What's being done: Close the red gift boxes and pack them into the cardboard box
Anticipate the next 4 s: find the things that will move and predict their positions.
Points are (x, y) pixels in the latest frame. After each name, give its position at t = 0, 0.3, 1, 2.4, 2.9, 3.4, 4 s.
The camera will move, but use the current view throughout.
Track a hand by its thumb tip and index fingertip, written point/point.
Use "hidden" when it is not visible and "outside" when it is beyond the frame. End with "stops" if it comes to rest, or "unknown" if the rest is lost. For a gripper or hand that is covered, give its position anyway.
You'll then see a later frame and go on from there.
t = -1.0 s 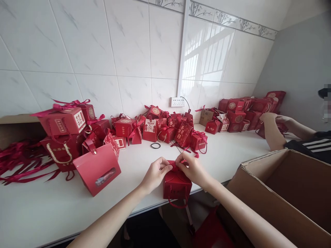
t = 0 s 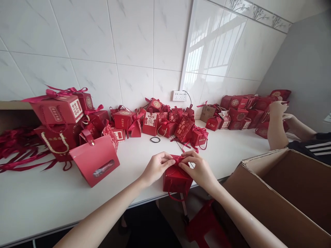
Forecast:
left hand: (177, 160)/(173, 161) (177, 161)/(173, 161) (171, 164)/(167, 164) (171, 163)/(166, 165) (168, 167)/(174, 165) (168, 168)/(176, 160) (168, 169)/(180, 165)
right hand: (180, 163)/(179, 166) (183, 162)/(182, 165) (184, 162)/(196, 174) (185, 152)/(186, 158) (185, 157)/(188, 165) (186, 154)/(185, 157) (175, 153)/(180, 156)

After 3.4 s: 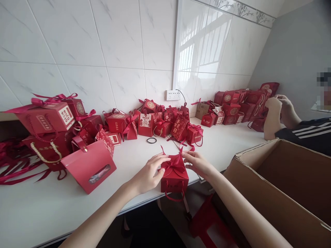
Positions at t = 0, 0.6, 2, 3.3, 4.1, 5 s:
left hand: (163, 168)/(172, 159) (163, 169)/(176, 164) (164, 168)/(176, 162) (163, 166)/(155, 173) (171, 163)/(173, 165) (170, 165)/(172, 166)
right hand: (181, 152)/(180, 156) (171, 153)/(175, 154) (179, 172)/(188, 172) (185, 163)/(188, 169) (165, 156)/(165, 158) (164, 152)/(167, 158)

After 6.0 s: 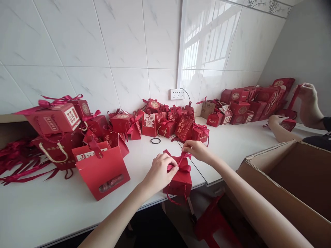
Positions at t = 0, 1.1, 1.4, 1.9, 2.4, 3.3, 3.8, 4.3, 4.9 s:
red gift box with ribbon bow: (178, 178) (178, 177) (179, 176) (175, 171) (173, 169) (176, 173) (177, 174) stops
left hand: (177, 167)/(177, 170) (168, 164)/(161, 174) (168, 163)/(161, 173) (160, 161)/(154, 152) (162, 162)/(161, 167) (175, 156)/(177, 163) (175, 164)/(176, 166) stops
right hand: (183, 149)/(184, 151) (190, 162)/(198, 174) (194, 164)/(199, 175) (202, 172)/(190, 169) (173, 187)/(170, 177) (175, 188)/(171, 187) (173, 188)/(171, 189) (198, 161)/(196, 168) (194, 177)/(205, 190)

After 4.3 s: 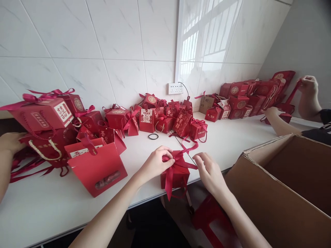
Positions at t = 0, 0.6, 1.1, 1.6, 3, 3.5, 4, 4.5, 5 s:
left hand: (174, 160)/(173, 163) (174, 160)/(172, 163) (164, 152)/(153, 162) (161, 157)/(158, 166) (170, 158)/(174, 160) (170, 159)/(172, 162) (177, 161)/(177, 163) (174, 163)/(176, 164) (175, 164)/(176, 165)
right hand: (195, 156)/(193, 164) (190, 172)/(202, 185) (177, 150)/(185, 158) (184, 154)/(190, 163) (169, 178)/(163, 176) (170, 173)/(165, 175) (176, 180)/(170, 181) (177, 183)/(171, 185) (197, 170)/(193, 168)

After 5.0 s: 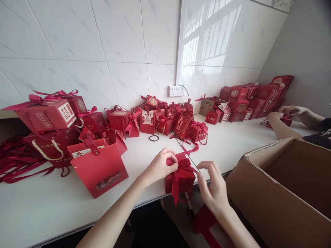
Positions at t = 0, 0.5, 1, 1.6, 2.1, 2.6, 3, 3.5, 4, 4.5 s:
red gift box with ribbon bow: (179, 175) (179, 175) (179, 175) (180, 175) (182, 175) (181, 173) (181, 171) (184, 174) (189, 175) (221, 180)
left hand: (176, 165)/(177, 167) (176, 164)/(177, 166) (172, 154)/(169, 149) (167, 157)/(165, 166) (170, 157)/(167, 166) (169, 158)/(167, 168) (178, 163)/(170, 161) (173, 169)/(169, 168) (166, 172)/(166, 174) (211, 194)/(217, 200)
right hand: (199, 172)/(194, 170) (196, 170)/(206, 182) (190, 152)/(197, 163) (186, 156)/(193, 166) (188, 161)/(189, 155) (175, 176)/(172, 178) (170, 182)/(168, 184) (194, 183)/(191, 150) (195, 190)/(199, 152) (220, 196)/(244, 156)

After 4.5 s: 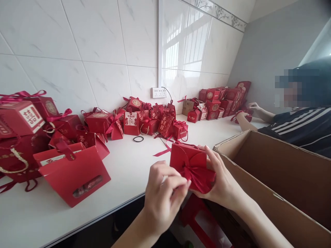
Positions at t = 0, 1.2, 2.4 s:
red gift box with ribbon bow: (190, 167) (232, 181) (247, 194)
left hand: (182, 180)/(185, 183) (225, 181)/(207, 143) (250, 227)/(279, 246)
right hand: (192, 182)/(206, 145) (228, 204)/(268, 157) (245, 218)/(297, 166)

